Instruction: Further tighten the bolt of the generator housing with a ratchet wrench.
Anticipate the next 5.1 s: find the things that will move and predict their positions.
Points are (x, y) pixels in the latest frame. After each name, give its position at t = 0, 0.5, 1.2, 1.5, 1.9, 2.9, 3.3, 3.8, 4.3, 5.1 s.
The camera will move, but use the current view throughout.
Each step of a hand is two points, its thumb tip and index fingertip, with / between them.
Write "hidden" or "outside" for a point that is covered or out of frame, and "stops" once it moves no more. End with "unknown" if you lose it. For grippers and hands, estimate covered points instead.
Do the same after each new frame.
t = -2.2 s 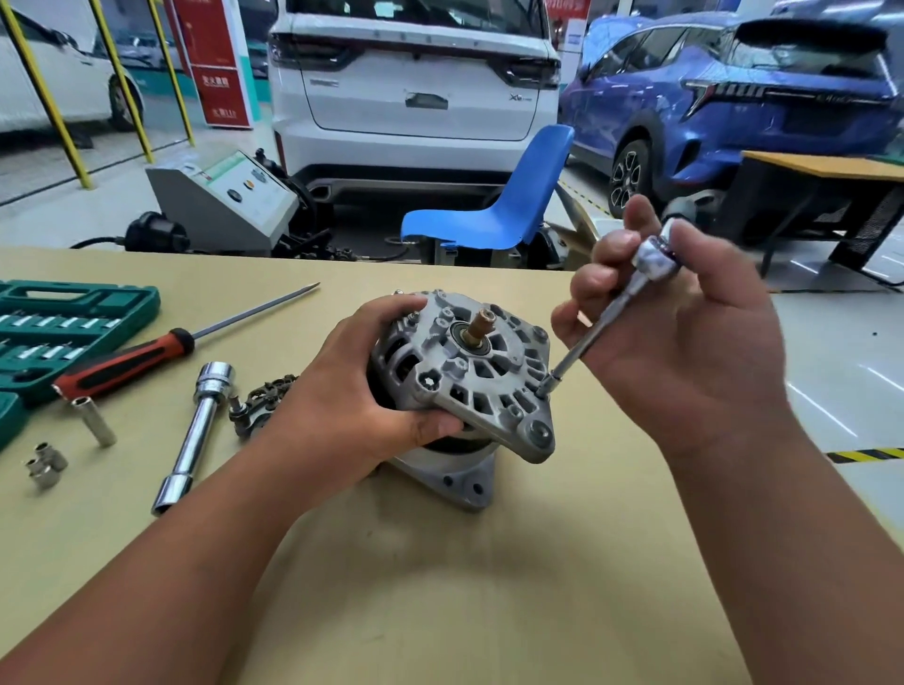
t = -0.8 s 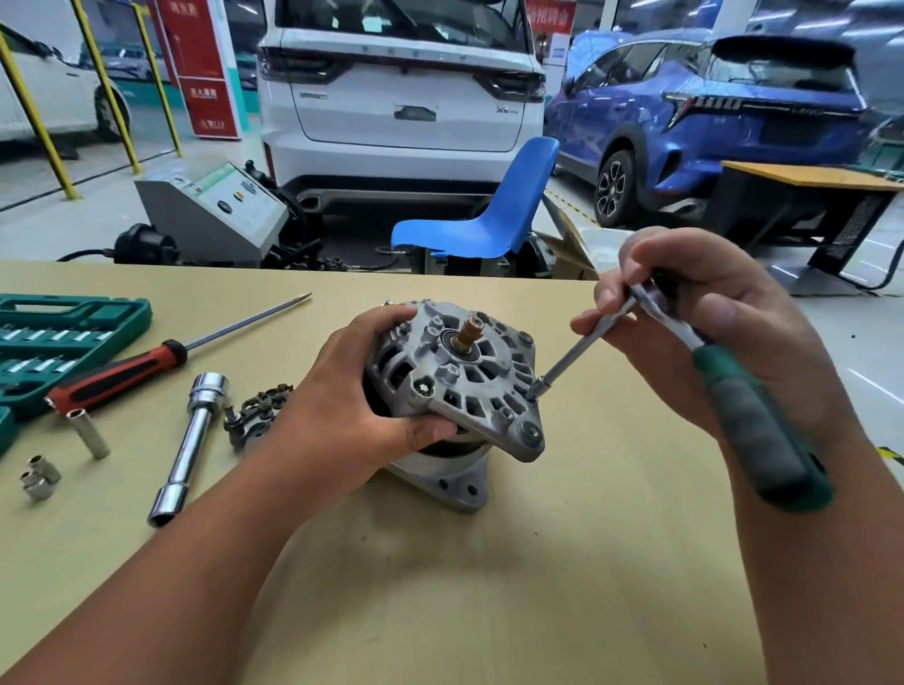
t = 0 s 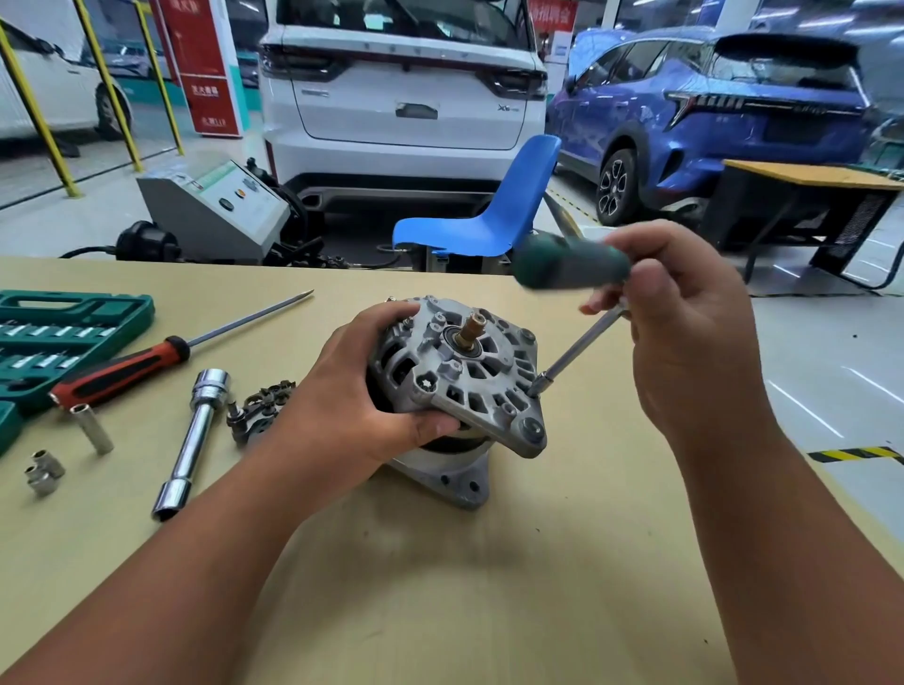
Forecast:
ratchet wrench with green handle and extension: (619, 271) (603, 453) (707, 322) (702, 314) (676, 324) (694, 305) (686, 300) (656, 262) (672, 287) (681, 276)
silver generator: (456, 394) (453, 394) (456, 393) (456, 392) (456, 392) (485, 409) stops
left hand: (450, 428)/(426, 312) (464, 436)/(427, 303) (462, 433)/(427, 306) (460, 427)/(424, 306) (458, 429)/(423, 305) (423, 369)/(439, 254) (663, 272)/(664, 270) (616, 253)/(629, 250) (598, 297)/(585, 330) (593, 306)/(581, 342)
right hand: (621, 243)/(591, 233) (484, 361)/(459, 374) (551, 286)/(535, 293) (565, 284)/(540, 292) (530, 281)/(500, 312) (543, 279)/(514, 312) (524, 335)/(514, 316) (666, 268)/(638, 215) (720, 279)/(700, 231) (733, 262)/(695, 232)

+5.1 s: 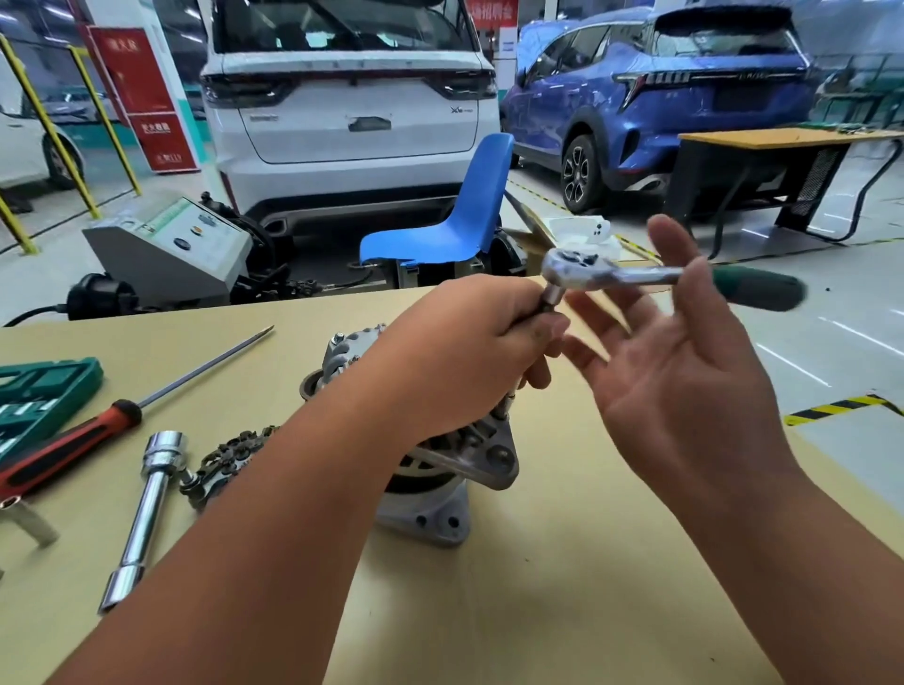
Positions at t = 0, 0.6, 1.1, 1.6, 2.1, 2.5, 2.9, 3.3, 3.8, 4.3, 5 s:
ratchet wrench with green handle and extension: (636, 277) (639, 289) (635, 348) (641, 285) (634, 340) (652, 311) (681, 370) (657, 346) (659, 330) (614, 376) (640, 322)
left hand: (551, 317)/(544, 357) (557, 335)/(548, 368) (557, 340)/(548, 377) (550, 339)/(543, 375) (565, 352)/(554, 390) (554, 356)/(549, 389) (542, 372)/(539, 398) (552, 372)/(550, 400) (560, 387)/(533, 397) (560, 381)/(544, 389) (544, 359)/(549, 376)
right hand: (686, 257)/(643, 229) (689, 264)/(624, 259) (589, 349)/(562, 312) (685, 261)/(642, 232) (604, 332)/(570, 283) (696, 260)/(617, 243) (627, 318)/(586, 271) (700, 281)/(631, 240) (699, 279)/(619, 277) (547, 376)/(525, 315) (660, 289)/(637, 244)

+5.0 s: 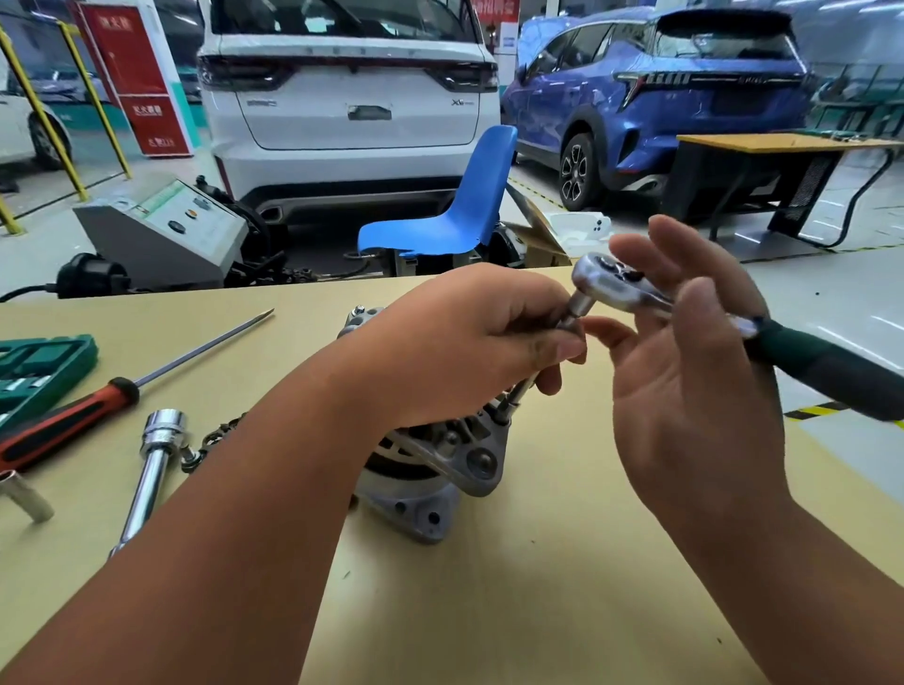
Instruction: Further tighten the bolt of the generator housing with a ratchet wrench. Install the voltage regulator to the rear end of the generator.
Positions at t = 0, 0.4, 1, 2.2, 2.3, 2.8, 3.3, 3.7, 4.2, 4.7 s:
ratchet wrench with green handle and extension: (664, 302) (663, 335) (672, 312) (673, 299) (676, 300) (669, 317) (714, 317) (623, 373) (602, 382) (578, 381)
left hand: (561, 341)/(565, 359) (566, 345)/(552, 363) (575, 344)/(555, 370) (570, 330)/(551, 356) (570, 333)/(555, 358) (577, 335)/(576, 355) (531, 282)/(544, 308) (522, 276)/(537, 301) (513, 260)/(531, 284) (273, 275)/(290, 290)
right hand: (690, 267)/(667, 221) (616, 323)/(612, 244) (714, 254)/(632, 233) (711, 252)/(630, 252) (717, 250)/(644, 235) (620, 301)/(620, 246) (697, 292)/(699, 260) (587, 378)/(598, 389) (610, 384)/(604, 381) (593, 370)/(594, 355)

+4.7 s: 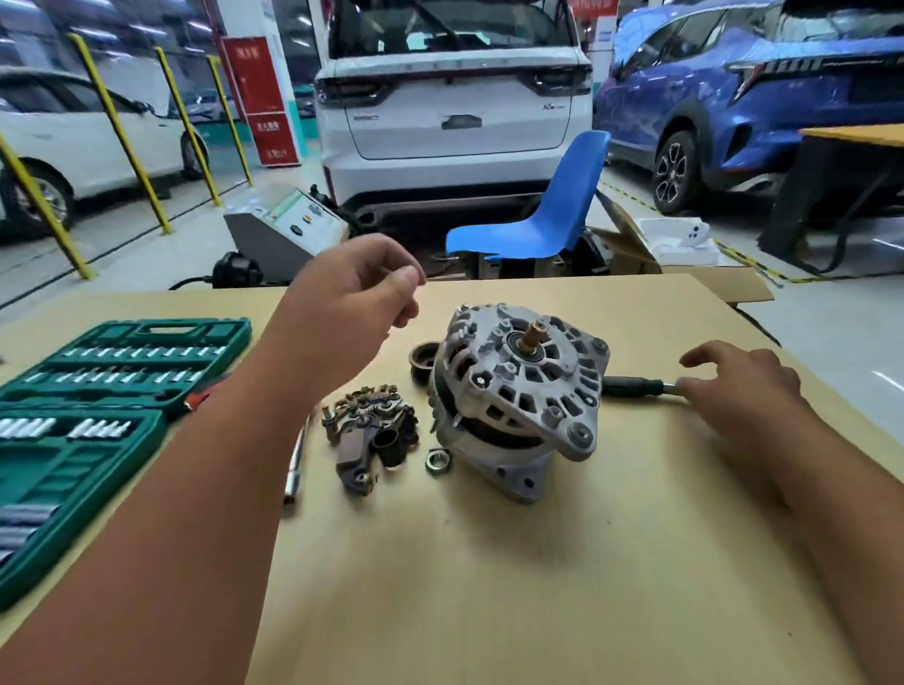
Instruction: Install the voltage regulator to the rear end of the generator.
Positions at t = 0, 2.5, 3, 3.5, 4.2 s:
black voltage regulator: (367, 452) hidden (247, 359) (338, 361) (523, 329)
rectifier plate with terminal stud: (367, 411) (318, 381) (516, 302) (530, 313) (555, 333)
right hand: (679, 377)/(681, 362) (309, 388)/(316, 373) (513, 294)/(505, 292) (556, 310)/(546, 276) (576, 286)/(533, 296)

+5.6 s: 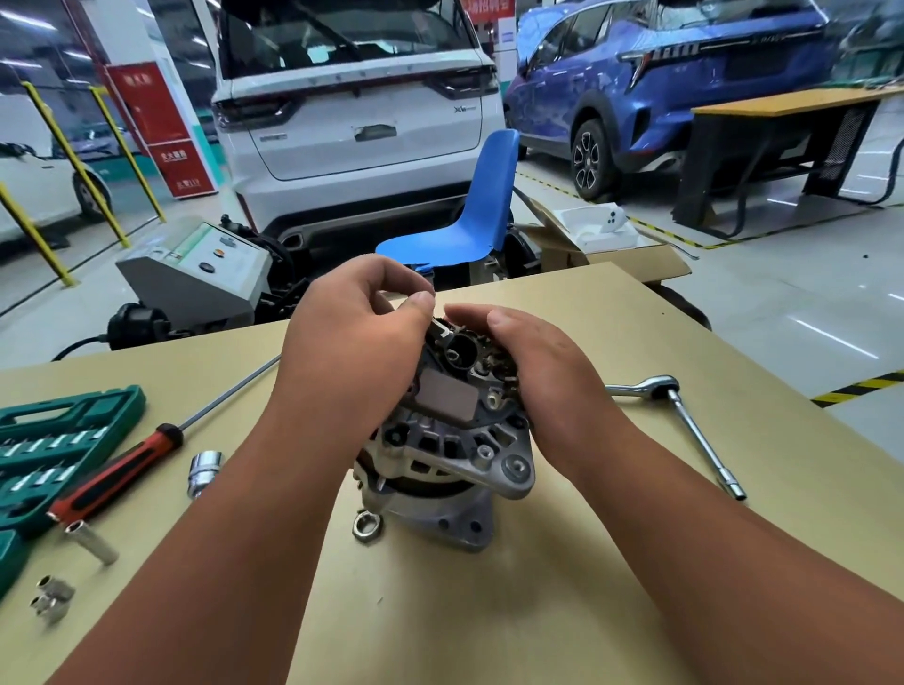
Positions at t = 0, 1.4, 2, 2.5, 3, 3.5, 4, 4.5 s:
rectifier plate with terminal stud: (496, 367) (484, 359) (495, 378) (498, 348) (490, 335) (455, 328) (491, 357) (480, 354)
left hand: (421, 288)/(431, 293) (406, 289)/(399, 292) (426, 294)/(415, 298) (422, 295)/(414, 297) (420, 310)/(412, 323) (413, 313)/(401, 331) (422, 317)/(437, 304) (453, 315)/(434, 262)
right hand: (496, 318)/(450, 309) (488, 345)/(456, 321) (469, 345)/(459, 320) (498, 326)/(498, 311) (492, 324)/(493, 310) (458, 333)/(457, 321) (502, 308)/(461, 307) (489, 336)/(457, 319)

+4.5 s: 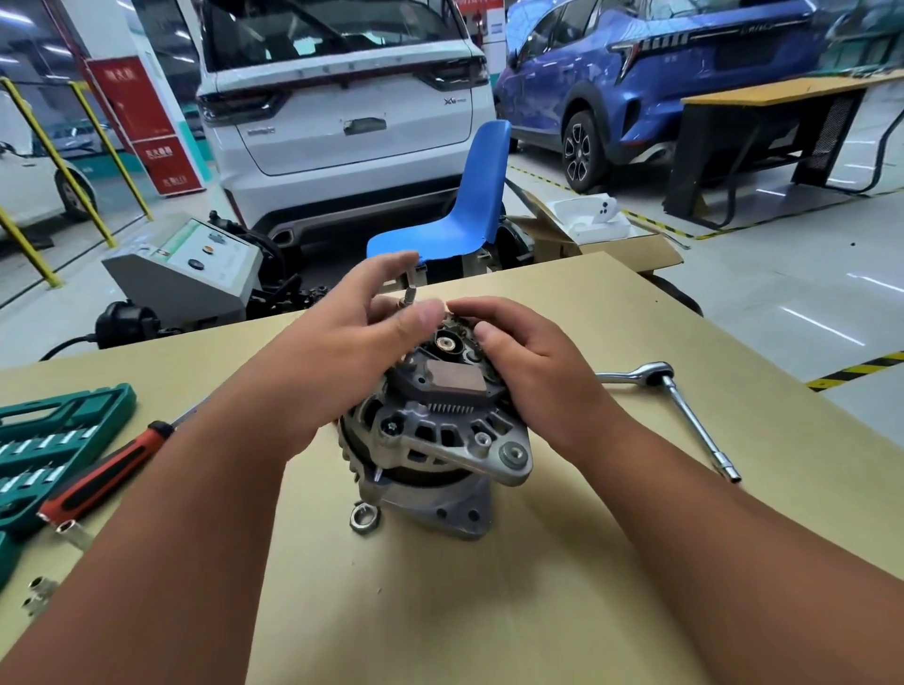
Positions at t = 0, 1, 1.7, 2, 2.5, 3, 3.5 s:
silver generator: (432, 435) (418, 449) (411, 460) (421, 461) (422, 441) stops
black voltage regulator: (449, 367) (422, 380) (388, 408) (393, 410) (389, 397) stops
rectifier plate with terminal stud: (475, 343) (446, 347) (456, 392) (466, 393) stops
left hand: (446, 302)/(426, 249) (304, 320)/(356, 289) (353, 346)/(393, 309) (366, 339)/(395, 311) outside/(47, 426) outside (30, 556)/(32, 543)
right hand: (483, 325)/(450, 308) (467, 329)/(437, 310) (467, 335)/(453, 350) (475, 324)/(441, 325) (511, 301)/(475, 303) (520, 302)/(497, 299) (487, 320)/(461, 317)

